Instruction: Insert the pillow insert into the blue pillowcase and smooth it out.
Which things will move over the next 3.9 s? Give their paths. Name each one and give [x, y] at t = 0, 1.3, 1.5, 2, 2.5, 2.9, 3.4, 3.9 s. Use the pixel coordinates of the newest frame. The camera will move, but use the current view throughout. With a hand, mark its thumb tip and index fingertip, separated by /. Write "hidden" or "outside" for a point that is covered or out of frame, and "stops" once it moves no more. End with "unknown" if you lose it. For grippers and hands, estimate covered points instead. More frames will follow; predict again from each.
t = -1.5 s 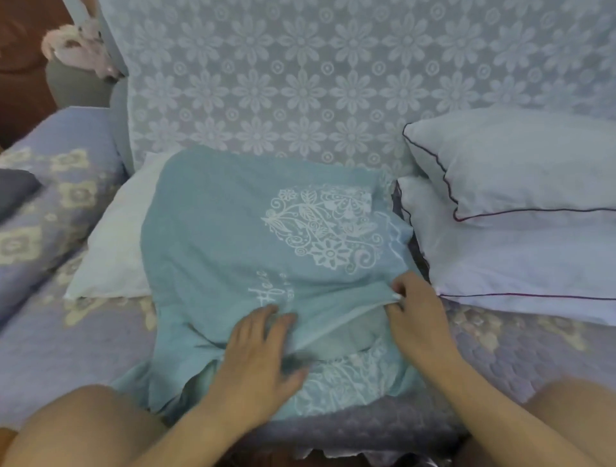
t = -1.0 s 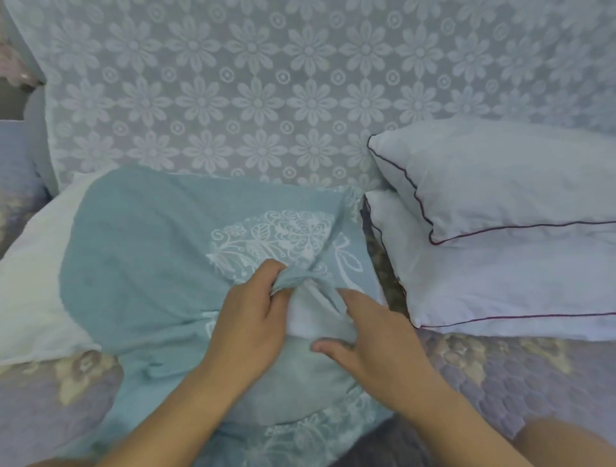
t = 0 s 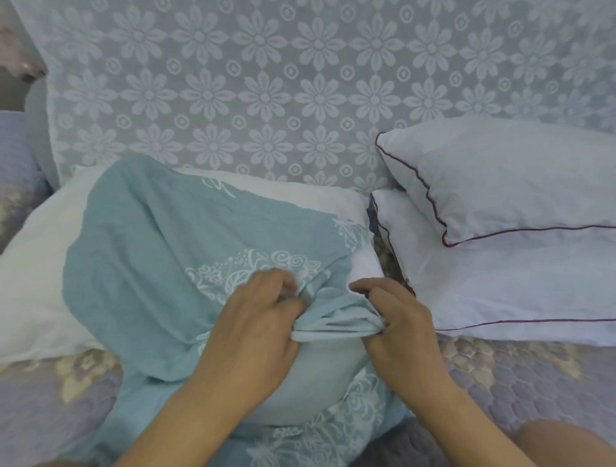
blue patterned pillowcase: [217, 303] [266, 361] [266, 362] [267, 364] [278, 369] [311, 377] [278, 364] [249, 361]
left hand: [298, 320]/[306, 322] [307, 284]/[303, 297] [306, 276]/[294, 291] [284, 292]/[298, 296] [272, 283]/[272, 290] [280, 312]/[294, 310] [242, 316]/[257, 325] [244, 253]/[239, 245]
right hand: [373, 320]/[358, 307] [337, 293]/[323, 279] [329, 317]/[324, 293] [348, 298]/[332, 277] [328, 332]/[318, 290] [340, 311]/[329, 282] [348, 353]/[344, 371] [284, 285]/[266, 263]

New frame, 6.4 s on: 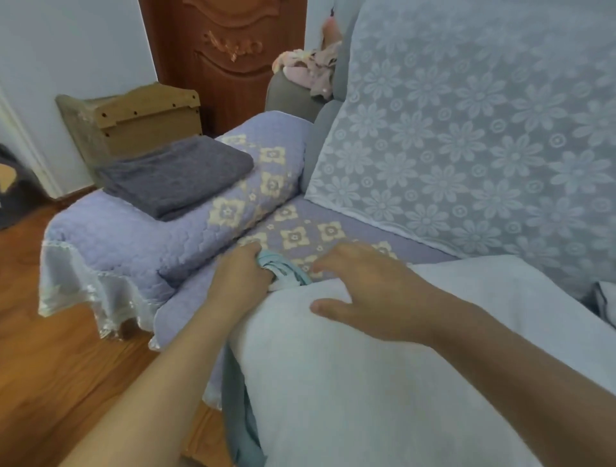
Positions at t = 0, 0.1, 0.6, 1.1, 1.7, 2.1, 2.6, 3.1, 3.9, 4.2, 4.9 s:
blue patterned pillowcase: [245, 404] [239, 402] [237, 390] [306, 252] [306, 282] [293, 329] [313, 328] [389, 403] [350, 259] [356, 280] [338, 247]
plain white pillow insert: [414, 376] [410, 375] [414, 373] [435, 369] [452, 360] [432, 364] [449, 378] [516, 415] [391, 362] [431, 381] [407, 361]
left hand: [262, 268]/[261, 265] [263, 272]/[262, 272] [277, 258]/[271, 258] [310, 260]/[303, 258] [334, 303]/[323, 310] [314, 280]/[309, 270] [303, 318]/[292, 314] [371, 407]/[370, 411] [278, 220]/[278, 229] [273, 265]/[281, 252] [305, 213]/[312, 210]
right hand: [313, 308]/[309, 276] [272, 324]/[277, 276] [282, 289]/[298, 292] [315, 266]/[328, 274] [355, 270]/[353, 268] [329, 277]/[335, 280] [342, 295]/[341, 291] [336, 308]/[373, 316] [466, 356]/[461, 358] [465, 221]/[475, 248] [382, 175]/[380, 162]

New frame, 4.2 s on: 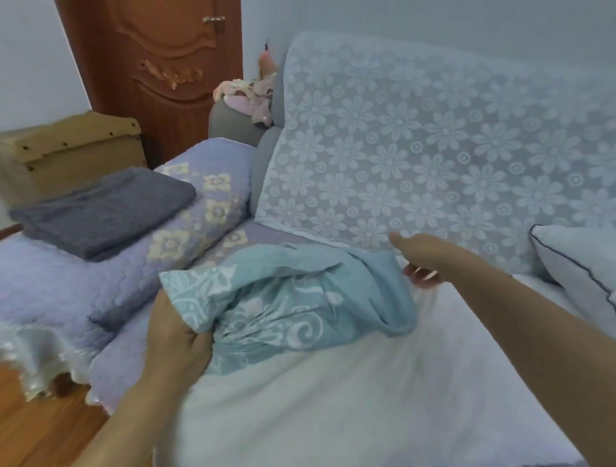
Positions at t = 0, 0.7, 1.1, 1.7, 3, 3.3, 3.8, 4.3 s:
blue patterned pillowcase: [294, 303] [272, 274] [301, 259] [340, 235] [342, 238] [315, 240] [350, 250] [399, 248]
plain white pillow insert: [371, 390] [313, 370] [292, 365] [347, 368] [403, 338] [382, 341] [424, 366] [438, 363]
left hand: [208, 299]/[217, 284] [237, 244]/[244, 241] [239, 254]/[236, 241] [274, 277]/[249, 268] [259, 265]/[250, 245] [241, 204]/[247, 213] [245, 312]/[224, 328] [358, 186]/[340, 183]
right hand: [389, 236]/[401, 259] [307, 203]/[306, 190] [283, 226]/[294, 229] [327, 194]/[332, 198] [379, 166]/[387, 175] [354, 202]/[359, 209] [387, 216]/[383, 222] [425, 240]/[422, 244]

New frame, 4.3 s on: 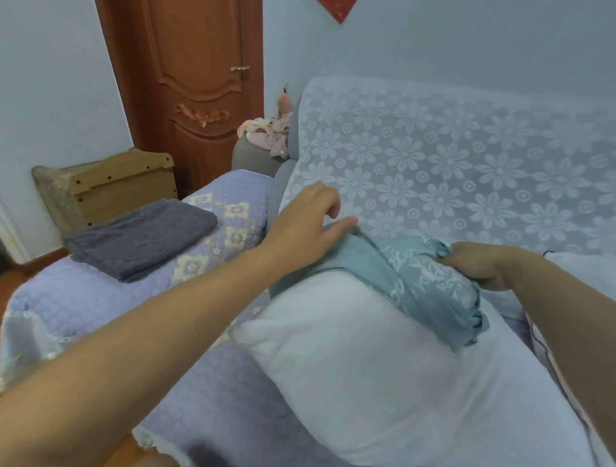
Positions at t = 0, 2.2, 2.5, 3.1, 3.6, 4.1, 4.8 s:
blue patterned pillowcase: [395, 274] [328, 277] [265, 314] [333, 344] [337, 334] [318, 353] [296, 363]
plain white pillow insert: [414, 380] [429, 365] [456, 378] stops
left hand: [353, 219]/[337, 216] [292, 425]/[283, 414] [321, 383]/[317, 390] [261, 374]/[264, 362] [239, 291]/[250, 306] [191, 329]/[196, 349] [156, 383]/[160, 391]
right hand: [423, 267]/[421, 271] [404, 195]/[409, 198] [354, 233]/[357, 236] [423, 308]/[420, 297] [437, 327]/[430, 343] [430, 340]/[429, 364] [284, 395]/[296, 390]

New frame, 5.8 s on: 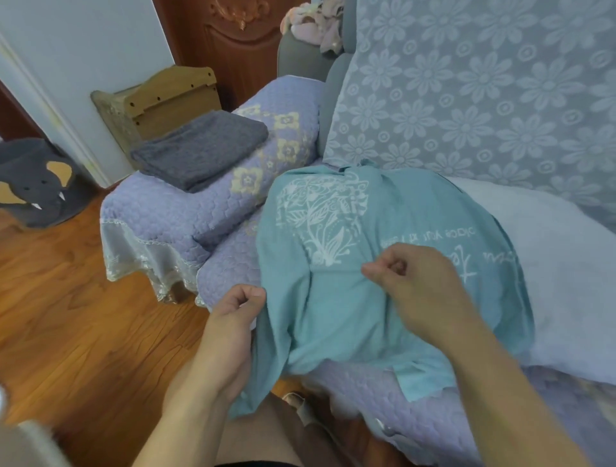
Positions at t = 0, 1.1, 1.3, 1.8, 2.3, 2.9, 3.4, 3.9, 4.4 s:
blue patterned pillowcase: [375, 274] [382, 274] [385, 274] [386, 277] [372, 277] [415, 276] [423, 284] [417, 279] [416, 285]
left hand: [265, 290]/[268, 298] [264, 295]/[278, 296] [359, 329]/[371, 335] [346, 288]/[320, 310] [312, 250]/[284, 276] [296, 246]/[283, 268] [301, 320]/[302, 324] [296, 292]/[292, 294] [294, 300]/[300, 301]
right hand: [360, 267]/[376, 281] [359, 278]/[371, 291] [348, 291]/[353, 300] [362, 305]/[375, 320] [463, 272]/[470, 296] [577, 292]/[573, 302] [374, 279]/[377, 250] [383, 288]/[381, 262] [389, 290]/[385, 270]

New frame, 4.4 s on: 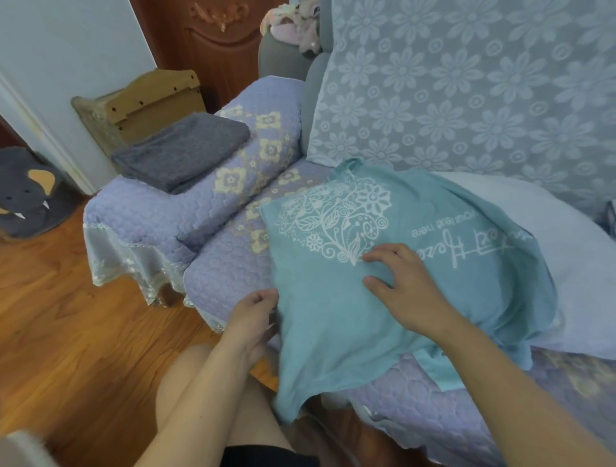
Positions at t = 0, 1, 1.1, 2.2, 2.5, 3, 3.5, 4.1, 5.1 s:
blue patterned pillowcase: [395, 274] [376, 275] [378, 273] [380, 244] [366, 272] [377, 274] [391, 274] [378, 204] [324, 238]
plain white pillow insert: [568, 265] [568, 265] [568, 265] [568, 265] [568, 265] [568, 265] [523, 184] outside [519, 259]
left hand: [278, 295]/[284, 295] [323, 276]/[315, 282] [330, 264]/[323, 263] [247, 211]/[246, 221] [260, 247]/[259, 257] [376, 213]/[365, 188] [347, 169]/[336, 180] [381, 52]/[340, 69] [397, 227]/[402, 227]
right hand: [367, 280]/[363, 261] [463, 238]/[515, 219] [470, 239]/[520, 231] [546, 325]/[553, 331] [484, 262]/[506, 245] [412, 161]/[412, 151] [461, 214]/[464, 211] [528, 105]/[533, 98] [419, 210]/[424, 211]

